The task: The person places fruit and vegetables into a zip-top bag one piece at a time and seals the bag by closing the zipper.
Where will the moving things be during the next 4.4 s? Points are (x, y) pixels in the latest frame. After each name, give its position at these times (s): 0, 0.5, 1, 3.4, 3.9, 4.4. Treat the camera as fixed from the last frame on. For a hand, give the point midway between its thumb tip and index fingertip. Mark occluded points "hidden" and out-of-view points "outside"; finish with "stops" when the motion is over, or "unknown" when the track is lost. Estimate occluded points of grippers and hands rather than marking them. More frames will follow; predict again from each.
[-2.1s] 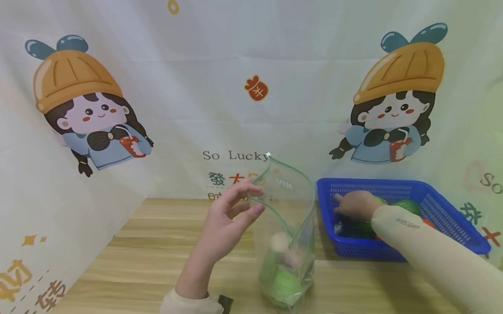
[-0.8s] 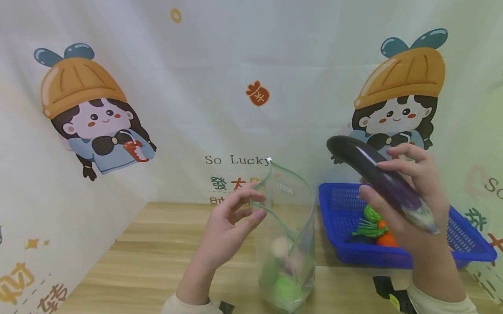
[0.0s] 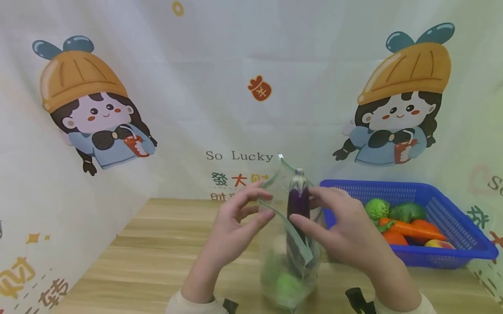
long purple eggplant: (299, 218) (291, 262) stops
orange carrot with green top: (409, 229) (409, 229) (409, 229) (409, 229) (425, 209) (430, 204)
right hand: (288, 204) (305, 190) (316, 199) unknown

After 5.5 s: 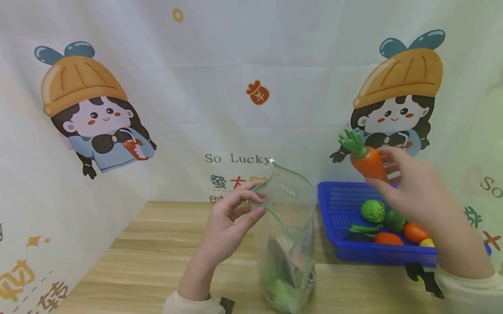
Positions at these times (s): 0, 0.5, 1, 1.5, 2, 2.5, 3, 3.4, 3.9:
clear zip-top bag: (286, 237) (288, 237) (289, 236) (287, 236) (287, 236) (297, 227) (290, 230) stops
long purple eggplant: (286, 263) (286, 263) (286, 263) (286, 263) (297, 262) (316, 245) (307, 253) stops
orange carrot with green top: (372, 167) (364, 170) (319, 189) (277, 260) (276, 253) (294, 238) (283, 239) stops
left hand: (257, 205) (259, 205) (260, 202) (260, 203) (247, 193) (243, 180) (255, 187) (256, 187) (257, 191)
right hand: (355, 166) (356, 164) (314, 176) (293, 201) (311, 185) (317, 167) (314, 175) (316, 180) (320, 181)

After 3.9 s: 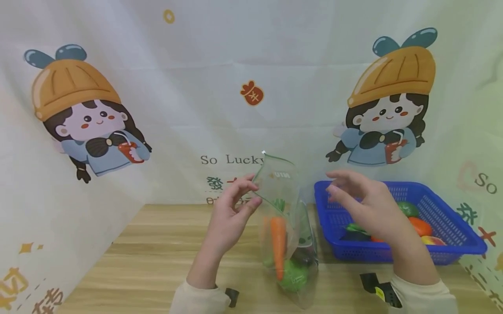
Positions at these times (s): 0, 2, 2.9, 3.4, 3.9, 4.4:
dark green bell pepper: hidden (380, 184) (288, 184) (297, 230) hidden hidden
right hand: (315, 181) (365, 181) (280, 179) (292, 179) (282, 161) (319, 167)

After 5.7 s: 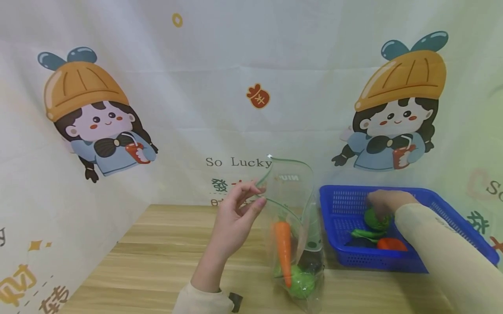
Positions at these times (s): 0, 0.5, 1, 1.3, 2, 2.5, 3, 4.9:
bumpy light green artichoke: (376, 219) (374, 214) (371, 210) (355, 180) (289, 162) (282, 256) stops
red-orange tomato: (391, 245) (391, 245) (391, 245) (391, 245) (391, 245) (391, 245) (391, 245) (384, 211)
left hand: (256, 195) (256, 195) (256, 195) (258, 195) (257, 195) (255, 195) (240, 189) (247, 190)

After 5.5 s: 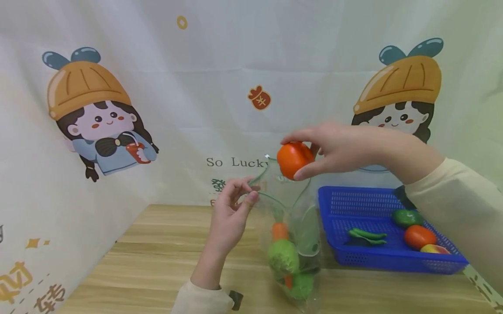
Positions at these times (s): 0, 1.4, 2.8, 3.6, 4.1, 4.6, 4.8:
red-orange tomato: (296, 160) (316, 251) (308, 255) stops
orange persimmon: (420, 238) (420, 238) (420, 238) (384, 198) (363, 176) (343, 160) (312, 182)
left hand: (249, 191) (250, 175) (248, 177) (258, 185) stops
right hand: (281, 162) (310, 190) (392, 219) unknown

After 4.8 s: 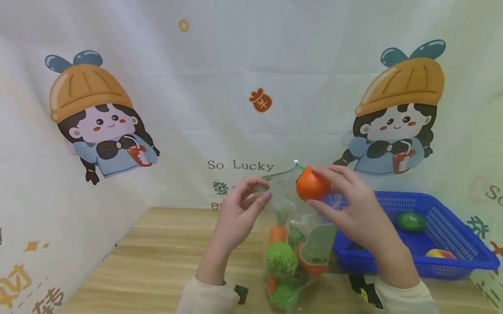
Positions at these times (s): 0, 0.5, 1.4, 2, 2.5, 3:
orange persimmon: (314, 184) (287, 232) stops
small dark purple fruit: (361, 246) (361, 246) (361, 246) (361, 246) (359, 236) (357, 227)
right hand: (303, 185) (308, 185) (319, 174) (338, 216) unknown

